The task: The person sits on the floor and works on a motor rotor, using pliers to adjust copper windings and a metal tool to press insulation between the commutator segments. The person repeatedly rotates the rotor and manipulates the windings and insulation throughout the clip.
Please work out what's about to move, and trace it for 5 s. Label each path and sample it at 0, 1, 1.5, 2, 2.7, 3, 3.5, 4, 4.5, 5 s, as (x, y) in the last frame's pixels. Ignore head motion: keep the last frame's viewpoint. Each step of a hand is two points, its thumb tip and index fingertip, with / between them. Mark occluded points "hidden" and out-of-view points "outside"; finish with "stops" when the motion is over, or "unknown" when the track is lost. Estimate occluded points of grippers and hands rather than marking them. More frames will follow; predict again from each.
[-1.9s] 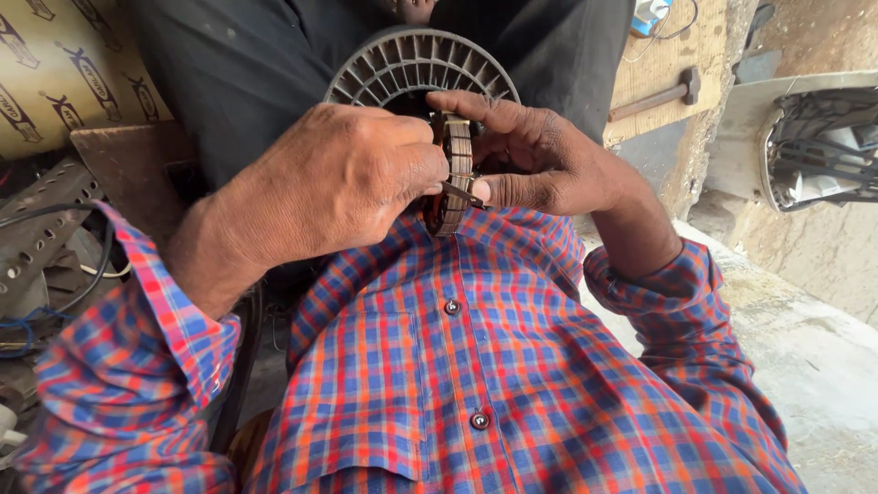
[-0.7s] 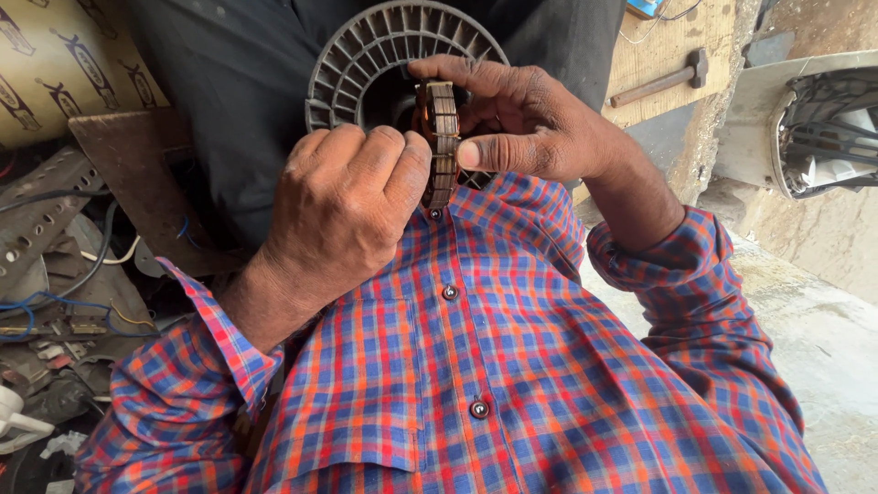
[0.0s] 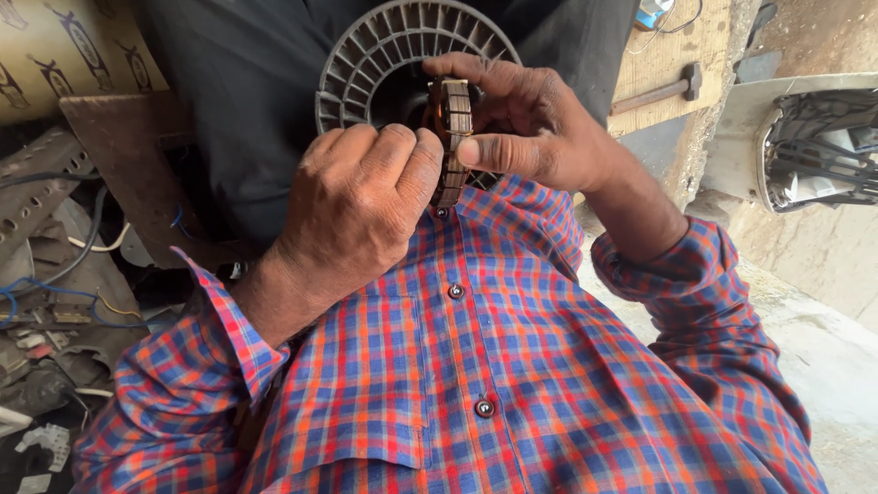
motor rotor with copper windings: (451, 143) (446, 152) (438, 154) (440, 140) (446, 147) stops
flat metal strip tool: hidden (429, 181) (417, 189) (417, 172) (417, 148) (402, 136) (412, 145) (408, 141) (408, 140) (446, 166)
left hand: (422, 141)/(421, 134) (406, 162)/(399, 162) (387, 182)/(380, 181) (463, 130)/(444, 114) (396, 147)/(388, 135) (384, 138)/(383, 126) (432, 159)/(434, 154) (438, 160)/(426, 156) (429, 150)/(428, 161) (405, 153)/(394, 179)
right hand: (463, 153)/(433, 66) (479, 183)/(427, 84) (459, 175)/(423, 80) (466, 159)/(430, 65) (473, 169)/(435, 71) (466, 167)/(434, 74) (461, 170)/(435, 74) (471, 174)/(445, 76) (476, 178)/(448, 75) (481, 150)/(433, 72)

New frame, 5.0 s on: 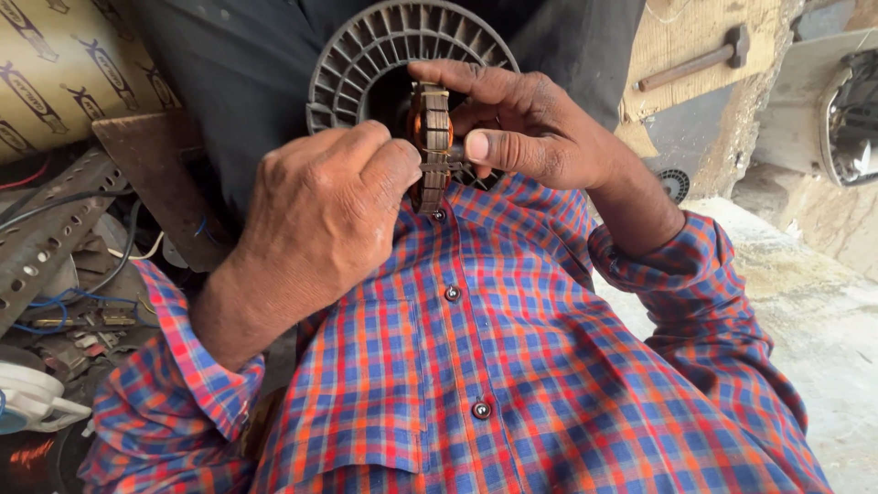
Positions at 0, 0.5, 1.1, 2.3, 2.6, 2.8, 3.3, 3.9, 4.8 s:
motor rotor with copper windings: (432, 147) (436, 150) (432, 146) (435, 147) (420, 150) (398, 153) (397, 135) (421, 92) (430, 98)
flat metal strip tool: (436, 166) hidden hidden (368, 147) (374, 162) (350, 160) (354, 123) (369, 99) hidden
left hand: (394, 155)/(383, 183) (401, 161)/(405, 158) (410, 152)/(400, 150) (365, 164)/(365, 151) (389, 183)/(393, 164) (361, 182)/(367, 161) (358, 143)/(372, 138) (413, 133)/(395, 92) (437, 172)/(399, 115)
right hand: (469, 148)/(419, 69) (461, 172)/(427, 77) (459, 168)/(421, 72) (472, 184)/(422, 73) (463, 186)/(423, 67) (467, 181)/(412, 73) (474, 151)/(403, 62) (486, 118)/(411, 32) (452, 121)/(458, 87)

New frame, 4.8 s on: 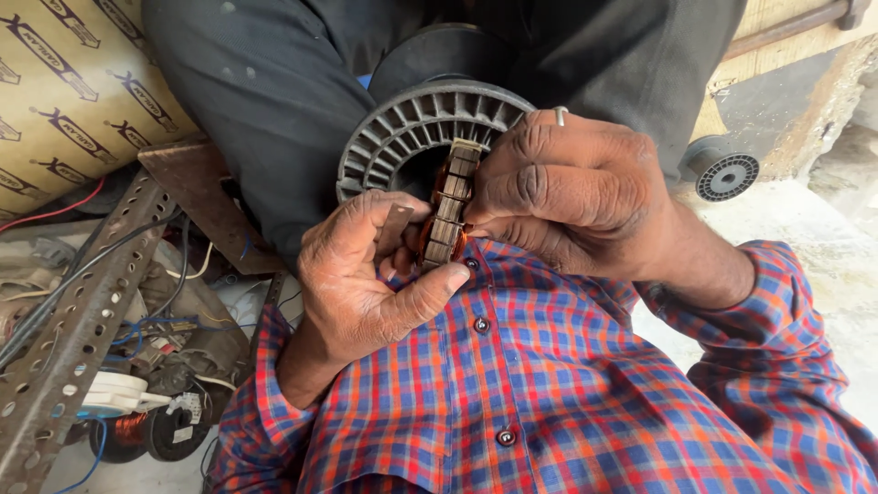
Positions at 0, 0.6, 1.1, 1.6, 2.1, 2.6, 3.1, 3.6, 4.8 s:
motor rotor with copper windings: (450, 206) (453, 231) (450, 241) (449, 231) (472, 246) (477, 273) (466, 267) stops
flat metal strip tool: hidden hidden (444, 310) (435, 324) (470, 350) (459, 319) (459, 299) hidden (457, 305)
left hand: (457, 270)/(420, 208) (479, 311)/(446, 239) (474, 310)/(460, 276) (478, 302)/(456, 273) (500, 320)/(486, 304) (442, 307)/(445, 297) (440, 286)/(438, 297) (428, 286)/(435, 279) (421, 289)/(424, 278)
right hand: (471, 244)/(477, 214) (488, 248)/(448, 213) (467, 260)/(439, 231) (460, 247)/(437, 218) (487, 295)/(434, 177) (491, 303)/(442, 206) (483, 289)/(441, 205) (489, 315)/(441, 201) (476, 292)/(438, 195)

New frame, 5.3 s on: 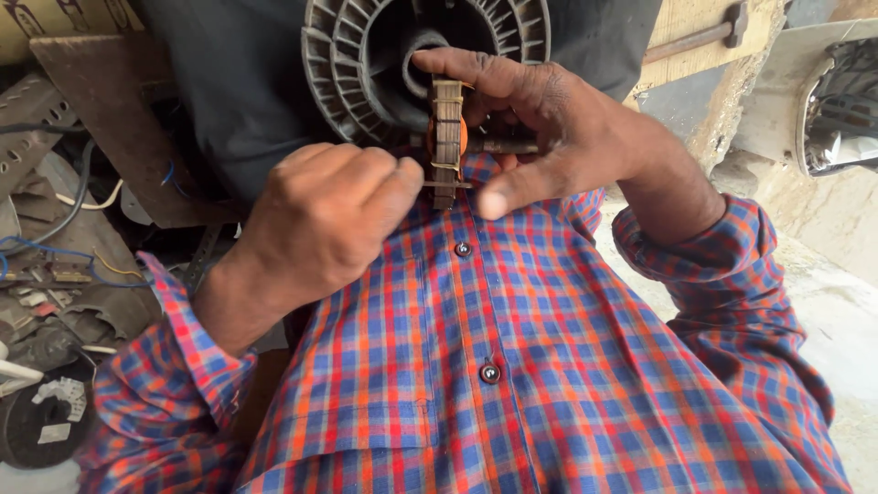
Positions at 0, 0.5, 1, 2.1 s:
flat metal strip tool: (436, 184) (335, 177) (350, 234) (335, 219)
left hand: (401, 173)/(409, 167) (375, 183)/(347, 157) (431, 187)/(420, 169) (430, 184)/(426, 178)
right hand: (480, 207)/(426, 59) (476, 163)/(437, 43) (459, 163)/(429, 41) (452, 161)/(426, 48)

